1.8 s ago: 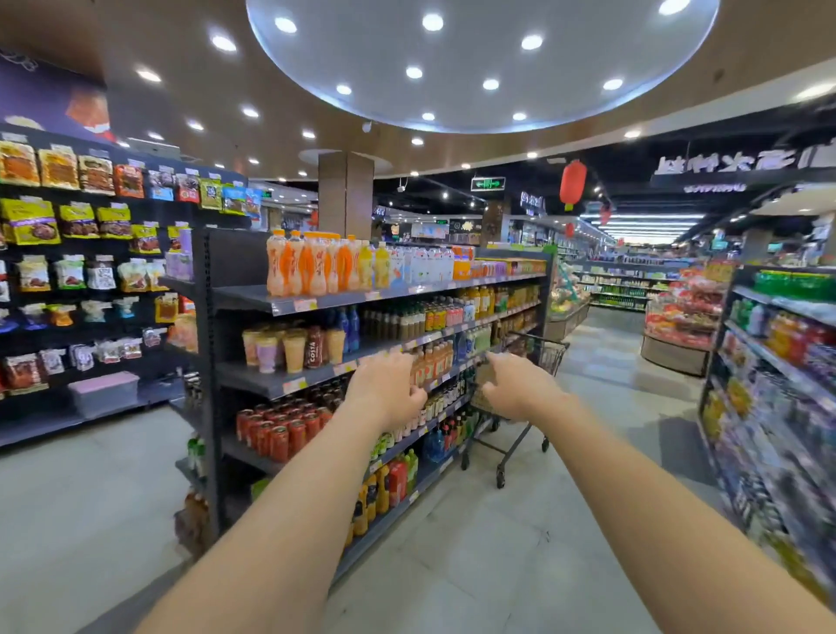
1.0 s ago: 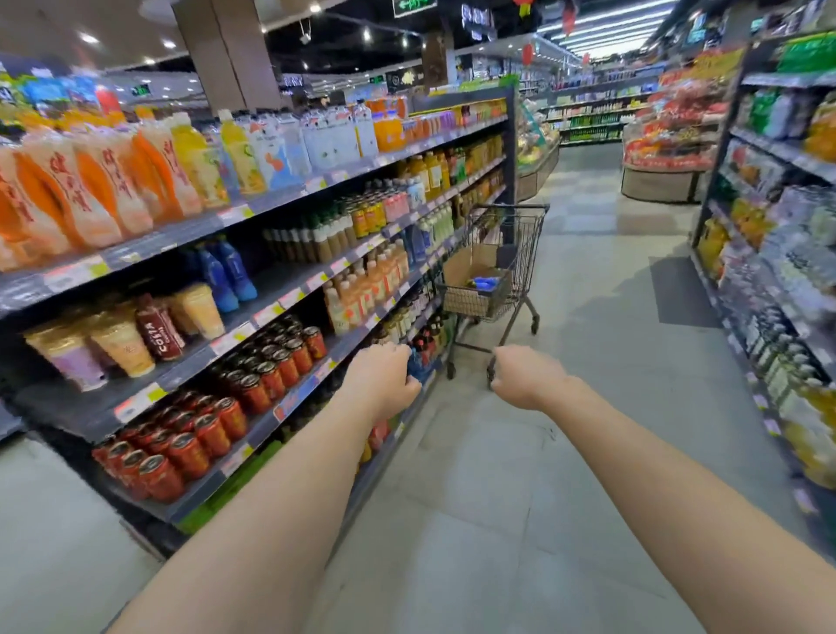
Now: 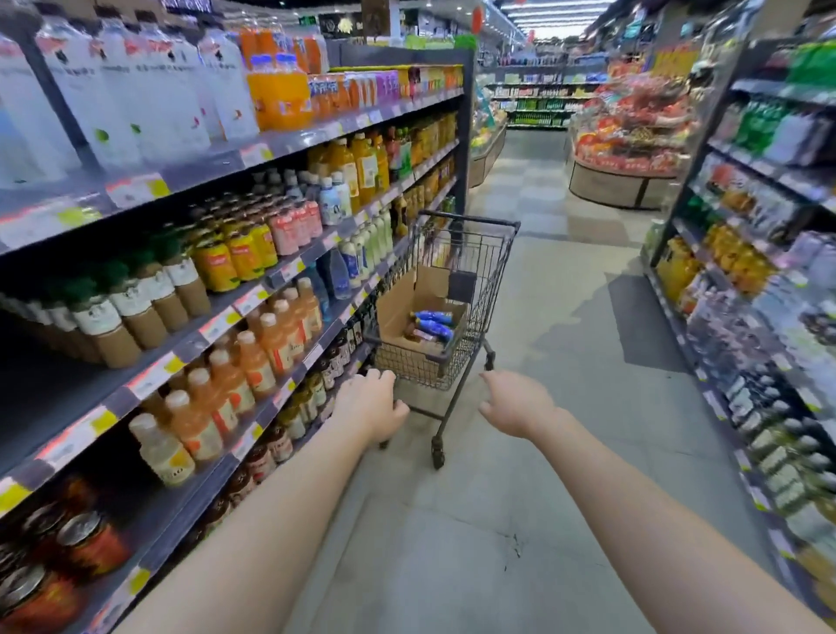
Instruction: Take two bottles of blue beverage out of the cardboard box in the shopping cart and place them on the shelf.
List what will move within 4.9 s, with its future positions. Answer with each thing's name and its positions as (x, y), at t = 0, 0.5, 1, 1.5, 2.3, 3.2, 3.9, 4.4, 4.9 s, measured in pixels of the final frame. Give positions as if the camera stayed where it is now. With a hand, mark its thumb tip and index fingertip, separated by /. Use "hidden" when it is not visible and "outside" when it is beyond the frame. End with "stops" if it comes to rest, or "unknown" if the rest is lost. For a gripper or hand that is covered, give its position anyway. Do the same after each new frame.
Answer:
blue bottle with yellow cap: (435, 328) (435, 328) (435, 328) (435, 328) (435, 328) (432, 327) (410, 295) (397, 285) (402, 283)
blue bottle with yellow cap: (435, 316) (435, 316) (435, 316) (435, 316) (435, 316) (430, 316) (415, 273) (403, 261) (408, 252)
left hand: (403, 399)/(390, 383) (434, 309)/(422, 304) (431, 283)/(420, 284) (425, 282)/(413, 286) (438, 312)/(427, 320) (441, 324)/(431, 332) (423, 292)/(405, 299) (413, 280)/(392, 289) (420, 278)/(398, 287)
right hand: (486, 399)/(484, 383) (491, 303)/(491, 303) (460, 275)/(462, 277) (451, 272)/(450, 272) (436, 304)/(434, 304) (435, 319)/(431, 315) (422, 279)/(413, 278) (411, 274)/(396, 269) (416, 270)/(390, 261)

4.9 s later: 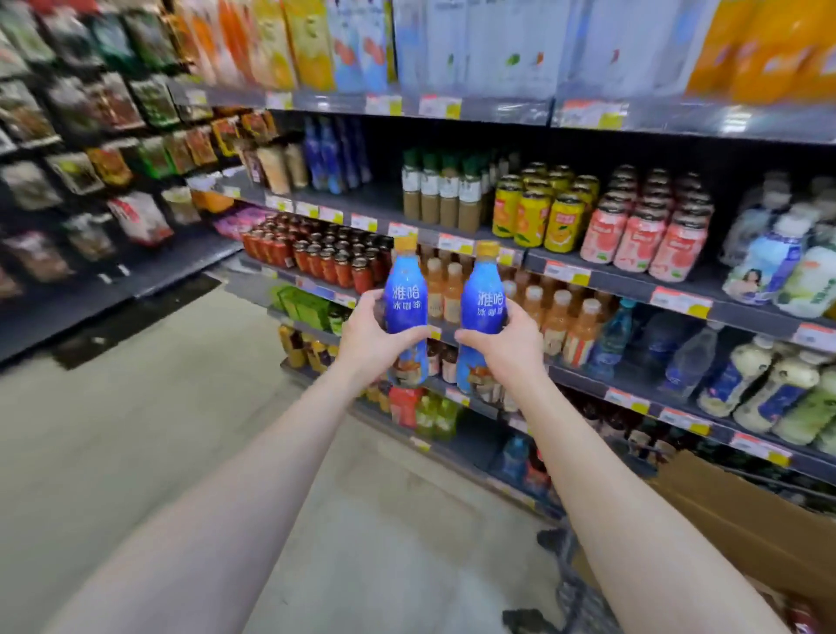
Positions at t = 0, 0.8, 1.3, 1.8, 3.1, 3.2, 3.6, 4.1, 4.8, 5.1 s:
blue bottle with yellow cap: (406, 309) (281, 205) (260, 189) (248, 178) (260, 165) (260, 165) (268, 165) (289, 154) (309, 157) (307, 156)
blue bottle with yellow cap: (481, 314) (327, 193) (295, 180) (276, 169) (293, 154) (294, 154) (282, 146) stops
left hand: (426, 334)/(391, 301) (299, 219)/(273, 198) (273, 200)/(259, 184) (255, 191)/(252, 174) (265, 177)/(270, 160) (266, 177)/(270, 159) (274, 179)/(278, 163) (295, 171)/(294, 161) (310, 173)/(314, 167) (307, 177)/(309, 162)
right hand: (454, 334)/(483, 308) (310, 204)/(332, 185) (283, 192)/(302, 174) (268, 181)/(291, 168) (289, 165)/(310, 153) (290, 165)/(312, 153) (291, 165)/(302, 162) (288, 162)/(301, 155) (306, 166)/(327, 159) (305, 165)/(326, 157)

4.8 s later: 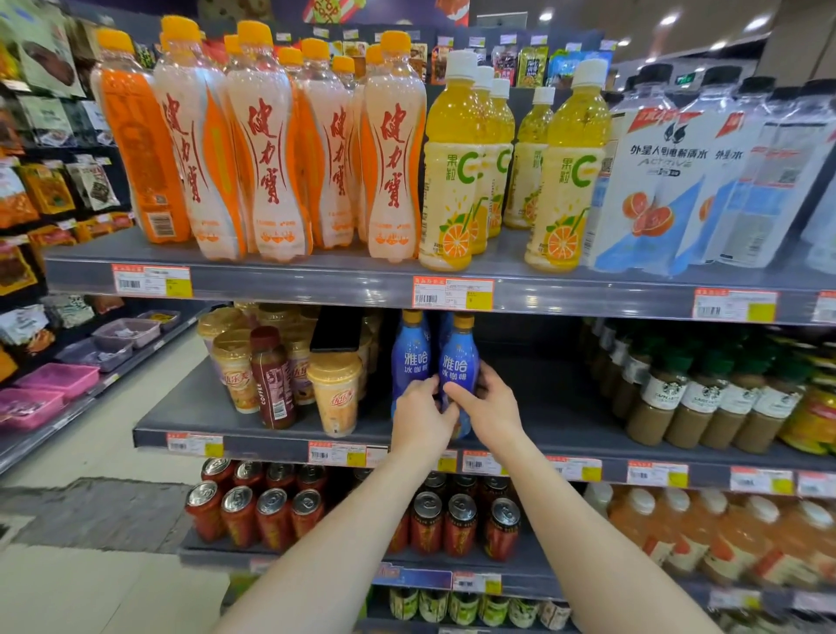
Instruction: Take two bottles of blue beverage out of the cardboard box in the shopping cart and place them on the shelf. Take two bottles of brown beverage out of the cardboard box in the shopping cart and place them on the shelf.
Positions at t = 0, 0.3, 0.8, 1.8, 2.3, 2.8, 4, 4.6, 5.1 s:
left hand: (454, 398)/(448, 381) (453, 409)/(434, 373) (516, 466)/(512, 440) outside outside outside outside outside outside
right hand: (445, 387)/(465, 361) (445, 386)/(465, 359) (551, 452)/(562, 425) outside outside outside outside outside outside

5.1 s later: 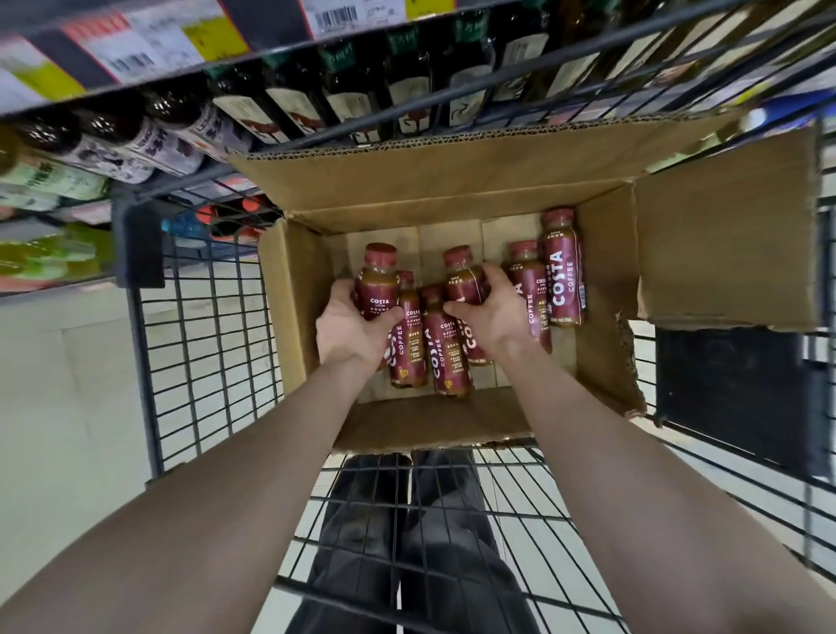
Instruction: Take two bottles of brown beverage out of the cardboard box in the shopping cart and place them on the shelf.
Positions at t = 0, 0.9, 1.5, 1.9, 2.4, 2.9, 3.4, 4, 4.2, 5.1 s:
brown Costa coffee bottle: (379, 301) outside hidden hidden hidden hidden hidden hidden hidden hidden
brown Costa coffee bottle: (466, 303) outside hidden hidden hidden hidden hidden hidden hidden hidden
left hand: (401, 306)/(361, 286) outside unknown
right hand: (445, 305)/(477, 267) outside unknown

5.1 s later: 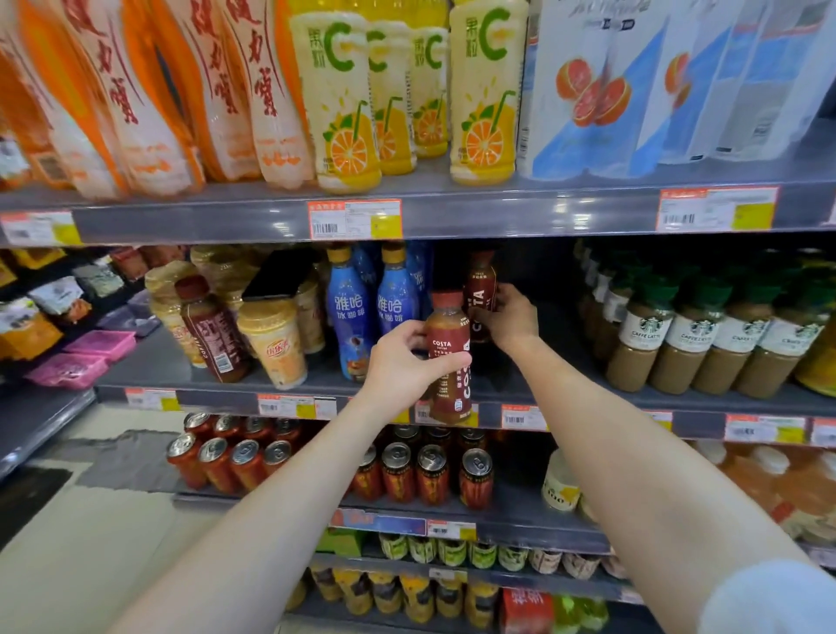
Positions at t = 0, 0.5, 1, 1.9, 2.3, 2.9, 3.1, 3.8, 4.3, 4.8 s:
brown Costa coffee bottle: (448, 357) (484, 333) (520, 320) (519, 294) stops
left hand: (470, 358)/(441, 331) (505, 337)/(481, 308) (536, 330)/(514, 305) (497, 316)/(499, 303) (501, 330)/(498, 305) (544, 395)/(535, 366) (612, 450)/(600, 421) outside outside outside
right hand: (469, 311)/(486, 291) (495, 318)/(492, 302) (512, 342)/(518, 308) (509, 312)/(523, 288) (509, 312)/(527, 293) (597, 399)/(602, 372) (676, 478)/(676, 445) unknown

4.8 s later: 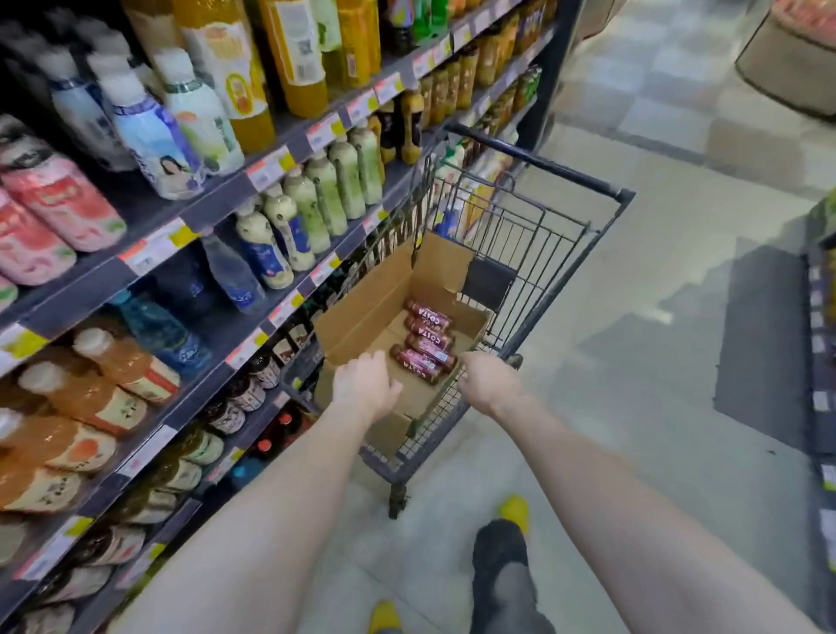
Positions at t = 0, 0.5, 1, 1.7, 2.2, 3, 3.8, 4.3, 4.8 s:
brown Costa coffee bottle: (415, 363) (415, 363) (415, 363) (415, 363) (408, 371) (380, 333) (334, 612) outside hidden
brown Costa coffee bottle: (430, 352) (430, 352) (430, 352) (430, 352) (421, 358) (405, 301) (365, 486) outside hidden
left hand: (395, 377)/(379, 364) (419, 334)/(399, 334) (414, 336)/(404, 346) (413, 348)/(403, 371) (414, 361)/(400, 379) (393, 323)/(369, 343) (348, 557)/outside outside unknown
right hand: (470, 378)/(461, 372) (462, 325)/(463, 325) (443, 321)/(448, 321) (419, 352)/(418, 348) (419, 363)/(415, 351) (404, 312)/(394, 302) (363, 530)/(300, 475) outside unknown

